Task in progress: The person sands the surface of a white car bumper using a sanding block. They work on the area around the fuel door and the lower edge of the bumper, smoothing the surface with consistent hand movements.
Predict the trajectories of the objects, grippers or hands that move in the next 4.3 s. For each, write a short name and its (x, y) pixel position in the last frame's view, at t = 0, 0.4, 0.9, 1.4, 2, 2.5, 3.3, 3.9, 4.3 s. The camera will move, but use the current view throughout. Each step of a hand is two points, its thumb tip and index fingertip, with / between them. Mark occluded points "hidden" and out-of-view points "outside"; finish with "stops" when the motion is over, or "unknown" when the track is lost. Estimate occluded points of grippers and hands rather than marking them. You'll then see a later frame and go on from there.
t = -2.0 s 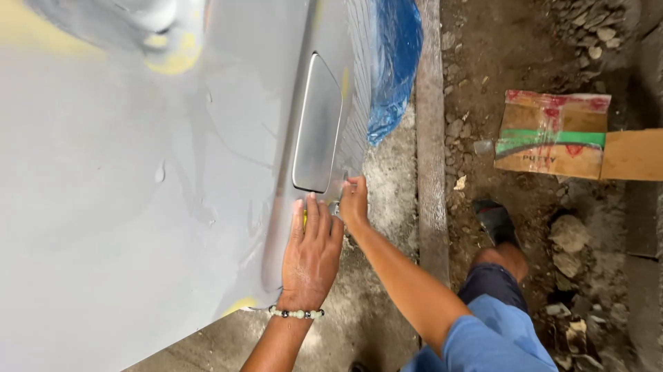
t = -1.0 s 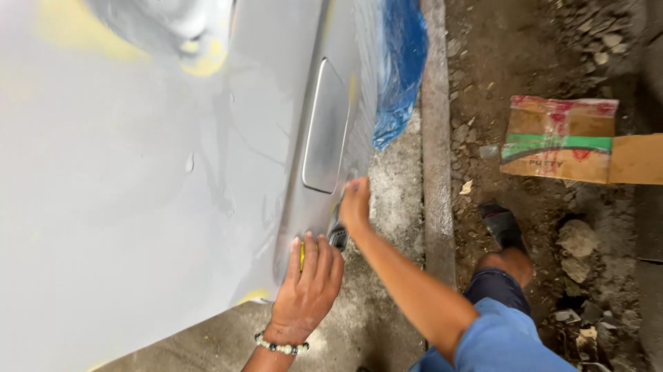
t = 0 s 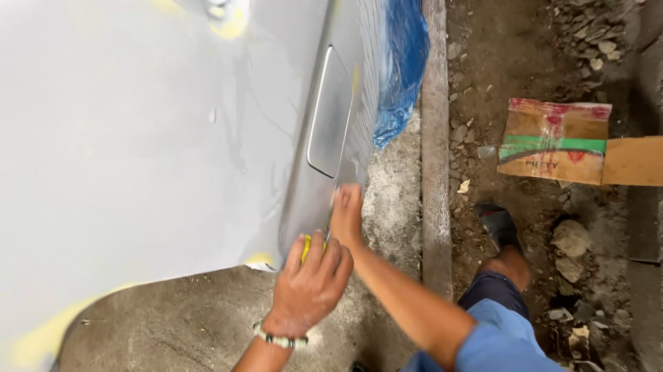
small dark sanding block: (339, 193) (335, 227) (343, 204) (349, 194) (354, 183) (372, 220) (384, 225) (372, 238) (362, 247)
yellow and grey rag: (307, 247) (297, 239) (296, 239) (296, 249) (301, 237) (315, 219) (328, 203) (329, 235) (334, 252)
left hand: (344, 257)/(339, 246) (330, 249)/(324, 233) (327, 245)/(326, 234) (330, 252)/(328, 242) (335, 244)/(322, 235) (356, 229)/(339, 211) (355, 212)/(340, 204) (334, 251)/(316, 231) (338, 258)/(316, 251)
right hand: (338, 194)/(340, 195) (329, 224)/(335, 215) (336, 212)/(339, 210) (314, 247)/(326, 238) (352, 184)/(353, 184) (377, 210)/(373, 212) (386, 215)/(381, 217) (376, 227)/(372, 230) (366, 236)/(362, 239)

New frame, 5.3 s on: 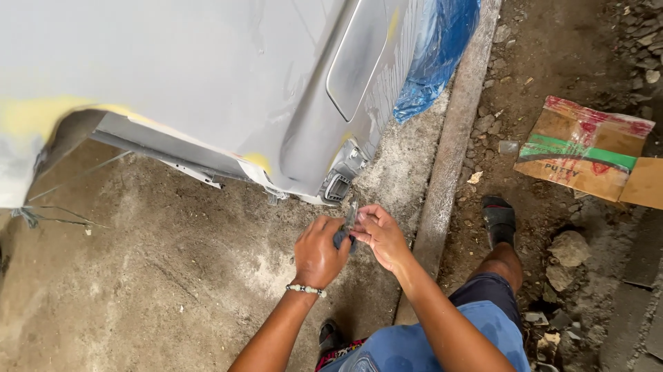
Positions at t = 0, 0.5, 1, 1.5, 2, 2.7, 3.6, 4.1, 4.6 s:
small dark sanding block: (352, 217) (341, 232) (335, 240) (337, 238) (373, 198) (352, 161) (343, 146) (333, 169) (349, 143)
yellow and grey rag: (342, 240) (328, 257) (321, 264) (319, 261) (354, 185) (333, 181) (330, 168) (332, 188) (332, 166)
left hand: (346, 238)/(342, 223) (329, 241)/(333, 237) (320, 249)/(323, 252) (320, 245)/(328, 241) (350, 199)/(340, 205) (327, 194)/(322, 173) (323, 196)/(321, 180) (328, 197)/(320, 181) (325, 195)/(317, 187)
right hand: (361, 216)/(358, 214) (352, 250)/(342, 227) (342, 258)/(331, 237) (339, 269)/(323, 240) (379, 192)/(376, 186) (345, 169)/(352, 156) (334, 154)/(338, 148) (330, 169)/(333, 167) (337, 148)/(340, 150)

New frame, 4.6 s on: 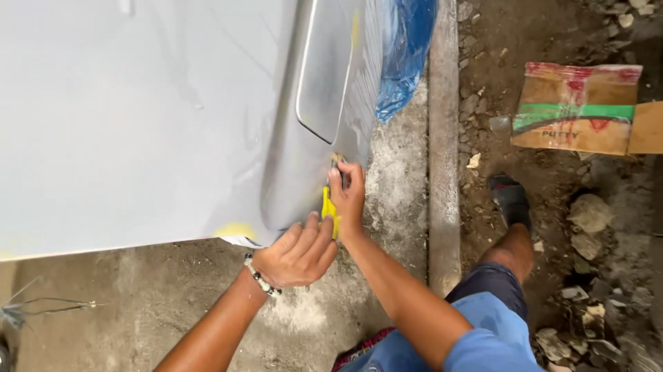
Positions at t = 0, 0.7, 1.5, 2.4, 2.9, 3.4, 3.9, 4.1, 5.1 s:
small dark sanding block: (340, 173) (330, 200) (356, 178) (384, 231) (390, 240) (395, 228) (383, 231) (376, 235) (328, 225)
yellow and grey rag: (328, 210) (335, 230) (328, 203) (370, 210) (398, 271) (399, 266) (380, 274) (399, 269) (295, 212)
left hand: (329, 243)/(318, 236) (333, 239)/(318, 232) (326, 225)/(315, 212) (362, 213)/(360, 202) (398, 283)/(389, 252) (423, 268)/(393, 254) (395, 262)/(378, 250) (416, 255)/(411, 260) (289, 220)/(292, 198)
right hand: (329, 181)/(333, 182) (325, 197)/(329, 197) (357, 178)/(356, 175) (387, 222)/(382, 222) (398, 229)/(385, 240) (401, 222)/(398, 224) (394, 222)/(384, 225) (392, 231)/(380, 239) (317, 225)/(315, 217)

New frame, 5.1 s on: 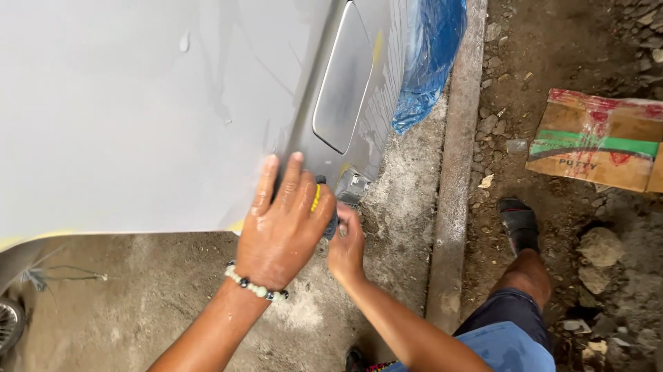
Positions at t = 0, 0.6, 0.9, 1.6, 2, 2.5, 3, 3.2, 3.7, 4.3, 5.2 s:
small dark sanding block: (341, 222) (337, 219) (339, 208) (343, 184) (349, 177) (345, 177) (342, 178) (347, 171) (338, 189) (340, 186) (346, 176)
yellow and grey rag: (318, 198) (314, 193) (318, 198) (320, 206) (326, 210) (326, 215) (322, 203) (324, 208) (327, 223) (327, 225) (325, 228)
left hand: (311, 205)/(316, 185) (321, 195)/(317, 183) (322, 199)/(319, 189) (322, 204)/(324, 196) (330, 209)/(332, 198) (332, 209)/(331, 199) (329, 205)/(328, 197) (326, 206)/(328, 196) (332, 217)/(332, 206) stops
right hand: (330, 221)/(329, 213) (314, 214)/(329, 195) (317, 209)/(328, 200) (322, 195)/(337, 189) (344, 177)/(346, 176) (316, 215)/(332, 199) (340, 177)/(344, 179) (342, 172)/(346, 174) (339, 178)/(342, 178) (339, 177)/(344, 178) (344, 167)/(348, 168)

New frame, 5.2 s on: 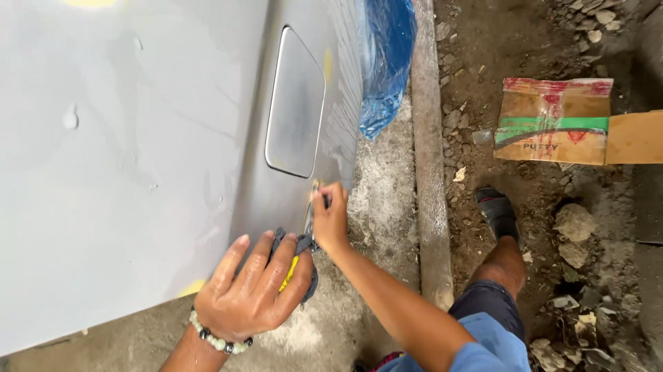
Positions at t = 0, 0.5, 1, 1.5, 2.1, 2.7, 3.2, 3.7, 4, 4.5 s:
small dark sanding block: (320, 194) (312, 201) (328, 175) (328, 174) (319, 235) (320, 219) (320, 205) (330, 196) (327, 182) (321, 196)
yellow and grey rag: (293, 267) (290, 263) (295, 266) (297, 270) (291, 259) (292, 269) (297, 246) (304, 260) (303, 256) (306, 262)
left hand: (300, 254)/(297, 247) (298, 253)/(297, 246) (303, 256)/(302, 252) (304, 257)/(304, 253) (299, 240)/(303, 242) (300, 243)/(304, 242) (302, 230)/(308, 231) (306, 243)/(310, 238) (307, 243)/(308, 241) (314, 250)/(313, 242)
right hand: (317, 186)/(321, 187) (311, 194)/(316, 195) (318, 179)/(322, 180) (322, 172)/(325, 174) (308, 230)/(313, 231) (302, 241)/(311, 228) (304, 216)/(318, 201) (324, 193)/(328, 194) (322, 180)/(327, 182) (316, 194)/(321, 194)

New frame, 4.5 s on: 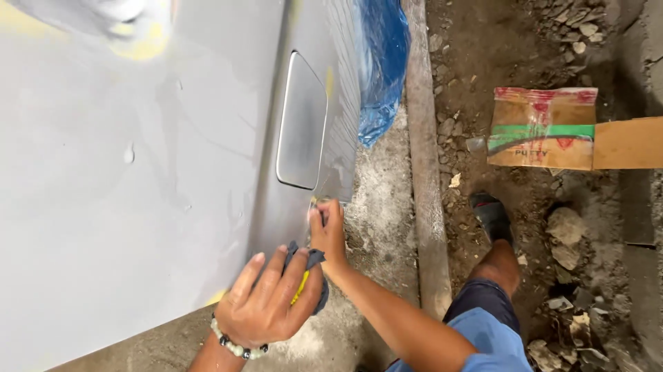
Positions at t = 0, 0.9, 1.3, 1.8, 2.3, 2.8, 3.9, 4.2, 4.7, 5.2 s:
small dark sanding block: (319, 212) (323, 253) (325, 275) (395, 273) (420, 277) hidden (387, 275) (387, 279) (380, 276) (313, 238)
yellow and grey rag: (305, 281) (308, 259) (308, 253) (357, 249) (382, 246) (408, 293) (407, 298) (406, 300) (381, 302) (278, 308)
left hand: (313, 269)/(312, 262) (309, 254)/(308, 242) (307, 252)/(307, 236) (342, 245)/(343, 213) (385, 260)/(379, 242) (416, 309)/(388, 266) (325, 300)/(324, 267) (332, 272)/(331, 239) (395, 307)/(379, 287) (316, 320)/(322, 303)
right hand: (314, 210)/(319, 210) (318, 225)/(321, 225) (321, 268)/(321, 260) (397, 265)/(393, 266) (423, 267)/(414, 268) (406, 274)/(393, 277) (407, 272)/(393, 271) (406, 273)/(390, 274) (391, 275)/(383, 274) (318, 251)/(319, 237)

